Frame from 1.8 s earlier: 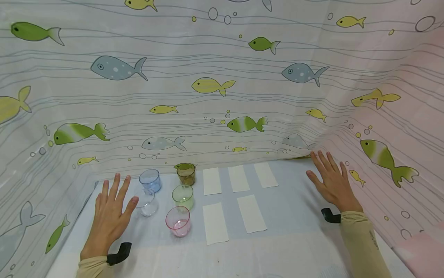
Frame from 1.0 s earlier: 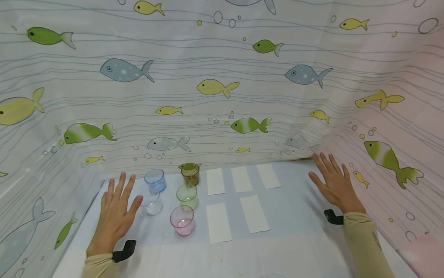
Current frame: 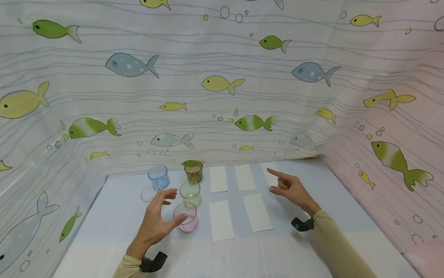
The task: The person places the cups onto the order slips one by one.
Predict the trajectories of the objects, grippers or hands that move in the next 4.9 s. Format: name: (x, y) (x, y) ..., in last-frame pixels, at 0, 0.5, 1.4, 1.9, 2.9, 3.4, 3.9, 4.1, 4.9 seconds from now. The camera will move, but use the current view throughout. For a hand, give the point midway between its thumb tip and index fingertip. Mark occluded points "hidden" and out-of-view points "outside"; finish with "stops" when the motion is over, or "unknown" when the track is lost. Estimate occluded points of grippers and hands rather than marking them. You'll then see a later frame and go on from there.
pink translucent cup: (186, 217) (186, 217) (183, 215) (183, 216) (183, 216) (184, 216) (182, 207) (180, 199) (195, 159)
left hand: (176, 204) (185, 211) (185, 215) (185, 215) (185, 216) (184, 217) (182, 207) (180, 199) (194, 158)
right hand: (265, 180) (233, 175) (220, 177) stops

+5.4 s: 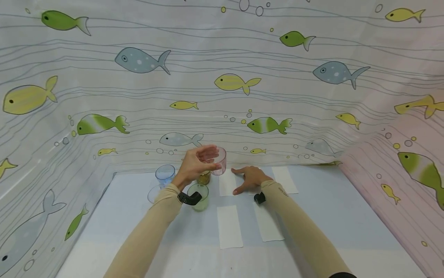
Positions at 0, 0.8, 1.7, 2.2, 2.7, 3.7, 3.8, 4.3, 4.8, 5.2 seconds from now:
pink translucent cup: (216, 161) (224, 168) (228, 175) stops
left hand: (214, 157) (223, 166) (228, 172) (228, 174) (227, 173) (226, 174) (226, 173) (220, 166) (206, 182) (200, 187)

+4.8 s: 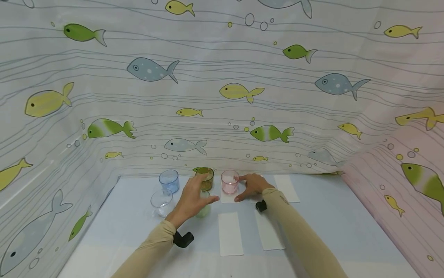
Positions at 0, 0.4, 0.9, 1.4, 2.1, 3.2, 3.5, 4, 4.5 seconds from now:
left hand: (209, 186) (203, 192) (200, 197) (200, 201) (200, 203) (201, 204) (201, 205) (202, 206) (206, 206)
right hand: (232, 190) (232, 190) (232, 191) (232, 191) (233, 190) (260, 189) stops

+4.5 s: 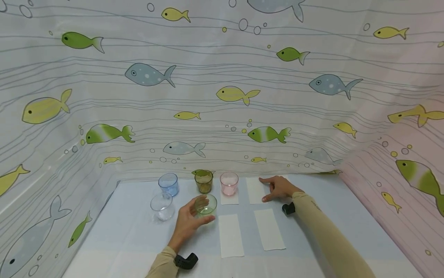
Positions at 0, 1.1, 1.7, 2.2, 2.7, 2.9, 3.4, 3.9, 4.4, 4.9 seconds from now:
light green translucent cup: (206, 206) (234, 172) (246, 167) (252, 171) (257, 178) (259, 179) (259, 183) stops
left hand: (205, 208) (234, 174) (246, 168) (251, 171) (257, 176) (259, 178) (259, 181) (257, 181) (256, 183) (255, 184)

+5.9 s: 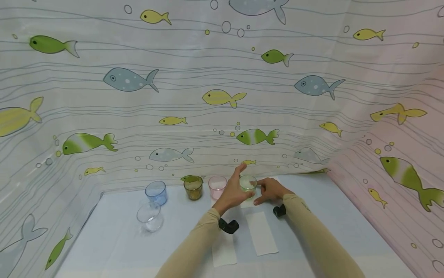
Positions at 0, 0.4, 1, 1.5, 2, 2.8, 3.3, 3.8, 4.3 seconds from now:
left hand: (246, 179) (226, 182) (168, 180) (154, 200) (145, 210) (147, 212) stops
right hand: (249, 195) (250, 195) (250, 195) (250, 195) (251, 196) (251, 199) (255, 189) (277, 189) (281, 194)

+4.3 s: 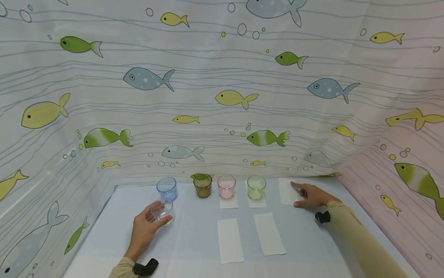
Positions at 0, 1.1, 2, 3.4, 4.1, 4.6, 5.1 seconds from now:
clear colorless cup: (162, 213) (163, 213) (163, 214) (174, 205) (206, 182) (238, 173) (272, 168)
left hand: (160, 209) (162, 210) (162, 209) (174, 205) (205, 184) (236, 175) (270, 171)

